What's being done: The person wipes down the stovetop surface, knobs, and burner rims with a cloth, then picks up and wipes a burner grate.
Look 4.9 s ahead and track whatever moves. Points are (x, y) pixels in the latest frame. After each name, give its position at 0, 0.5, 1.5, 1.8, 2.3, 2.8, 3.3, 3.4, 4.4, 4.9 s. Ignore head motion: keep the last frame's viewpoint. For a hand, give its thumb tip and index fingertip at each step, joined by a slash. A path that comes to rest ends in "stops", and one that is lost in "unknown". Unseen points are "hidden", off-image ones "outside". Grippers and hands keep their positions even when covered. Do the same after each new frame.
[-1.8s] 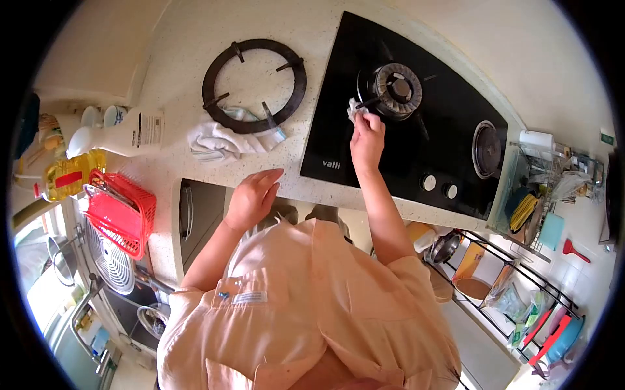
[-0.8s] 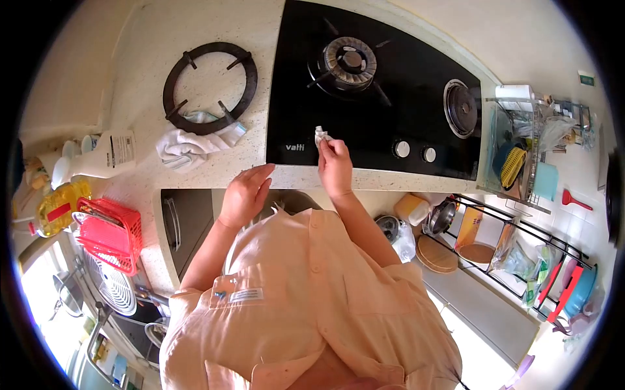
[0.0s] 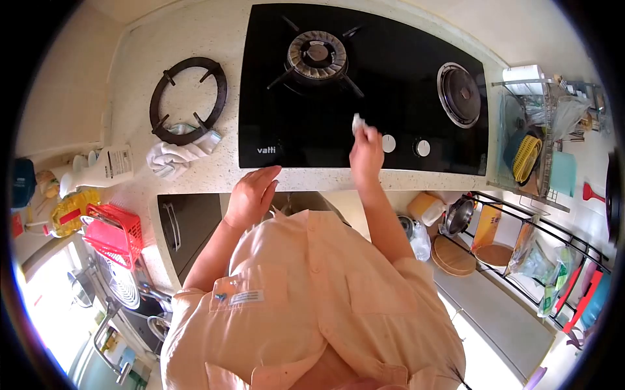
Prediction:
small crumpled white wipe: (357, 124) (328, 123) (273, 98) (266, 49) (299, 9) (266, 5) (261, 71) (260, 47) (265, 102) (257, 102)
left hand: (274, 183)/(278, 169) (261, 195)/(265, 181) (277, 122)/(276, 101) (267, 77)/(270, 56) (280, 25)/(299, 15) (268, 23)/(271, 7) (255, 93)/(262, 73) (255, 70)/(262, 52) (263, 101)/(261, 98) (253, 100)/(250, 94)
right hand: (360, 141)/(358, 129) (327, 129)/(329, 135) (293, 125)/(293, 108) (317, 124)/(317, 107) (355, 128)/(354, 110) (349, 118)/(346, 99) (324, 142)/(315, 121) (328, 153)/(319, 132) (363, 217)/(359, 202) (367, 221)/(360, 206)

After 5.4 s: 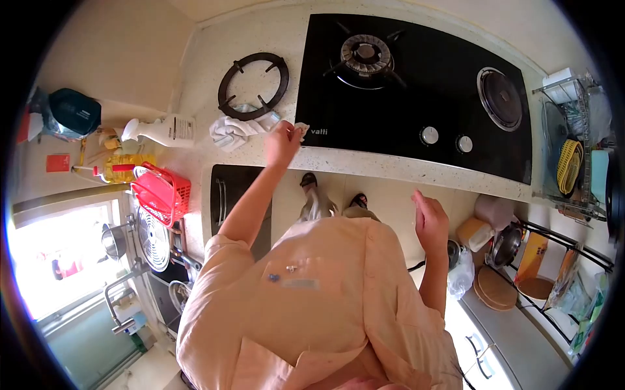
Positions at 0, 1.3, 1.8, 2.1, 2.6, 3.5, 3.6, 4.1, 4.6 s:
small crumpled white wipe: (301, 129) (456, 160) (506, 171) (502, 149) (482, 130) (482, 122) (478, 126) (455, 121) (429, 147)
left hand: (302, 129)/(295, 131) (455, 165)/(452, 163) (502, 174)/(500, 175) (483, 167)/(482, 158) (425, 159)/(424, 153) (409, 164)/(409, 158) (413, 159)/(413, 154) (406, 149)/(407, 144) (392, 146)/(392, 141)
right hand: (420, 205)/(416, 191) (494, 221)/(495, 208) (500, 191)/(506, 170) (504, 151)/(505, 139) (483, 130)/(481, 129) (488, 127)/(484, 122) (487, 131)/(484, 126) (463, 122)/(460, 115) (439, 160)/(432, 150)

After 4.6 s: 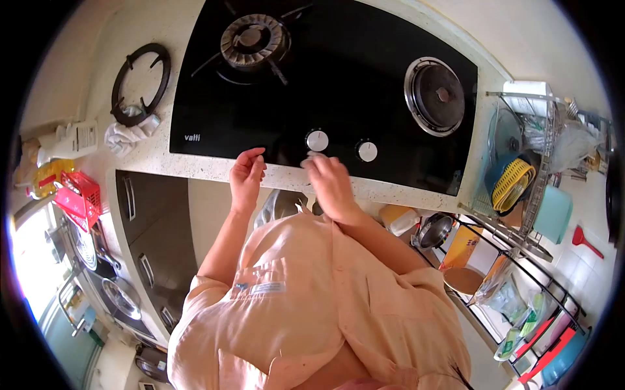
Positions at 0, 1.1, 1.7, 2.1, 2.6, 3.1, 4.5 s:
small crumpled white wipe: (310, 159) (423, 105) (437, 129) (455, 132) (438, 133) (462, 125) (470, 88)
left hand: (262, 158)/(264, 151) (374, 152)/(376, 145) (375, 142)/(377, 137) (363, 143)/(364, 137) (378, 139)/(380, 133) (385, 140)/(387, 136) (410, 79)/(410, 71)
right hand: (320, 176)/(313, 164) (425, 117)/(425, 110) (435, 138)/(437, 129) (453, 139)/(458, 130) (446, 138)/(448, 134) (462, 127)/(462, 120) (466, 93)/(467, 89)

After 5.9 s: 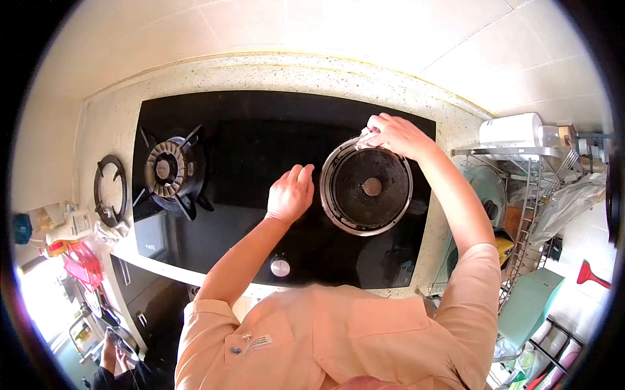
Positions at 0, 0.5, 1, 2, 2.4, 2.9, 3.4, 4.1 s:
small crumpled white wipe: (367, 136) (411, 194) (369, 243) (342, 150) (358, 143) (375, 137) (393, 146) (334, 156)
left hand: (309, 176)/(311, 168) (309, 177)/(311, 169) (307, 186)/(309, 181) (332, 177)/(338, 169) (351, 150)/(358, 146) (364, 141)/(370, 139) (389, 149)/(397, 147) (332, 166)/(336, 157)
right hand: (373, 145)/(373, 143) (409, 205)/(409, 198) (370, 244)/(362, 242) (376, 269)/(377, 261) stops

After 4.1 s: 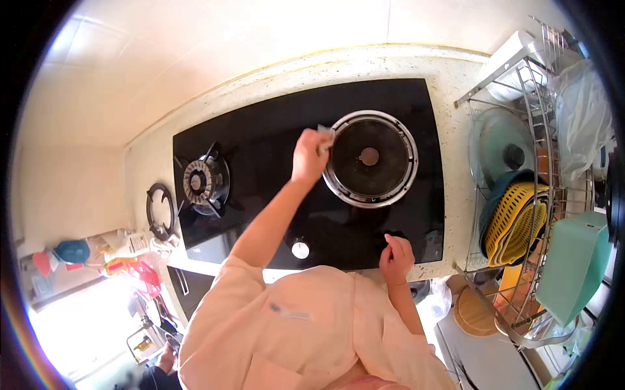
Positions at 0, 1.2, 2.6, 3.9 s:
small crumpled white wipe: (325, 137) (326, 171) (327, 179) (367, 211)
left hand: (326, 147)/(327, 138) (330, 185)/(331, 183) (341, 198)/(344, 195) (356, 213)/(368, 205)

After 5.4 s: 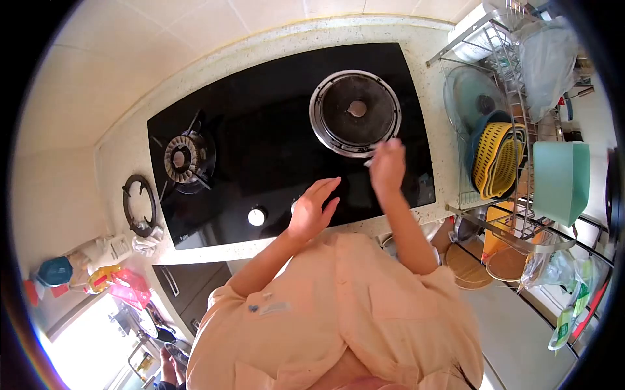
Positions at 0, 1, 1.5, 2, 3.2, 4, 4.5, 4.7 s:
small crumpled white wipe: (372, 156) (382, 152) (382, 151) (399, 116) (372, 69) (406, 114) (415, 150) (355, 161)
left hand: (336, 200)/(339, 180) (337, 202)/(342, 186) (339, 196)/(343, 180) (341, 198)/(345, 182) (335, 182)/(337, 168) (336, 198)/(339, 186) (326, 222)/(332, 213) (320, 229)/(326, 221)
right hand: (380, 150)/(381, 148) (391, 135)/(391, 136) (390, 137)/(390, 139) (399, 102)/(400, 101) (374, 82)/(362, 78) (400, 126)/(399, 110) (397, 168)/(413, 152) (349, 182)/(366, 163)

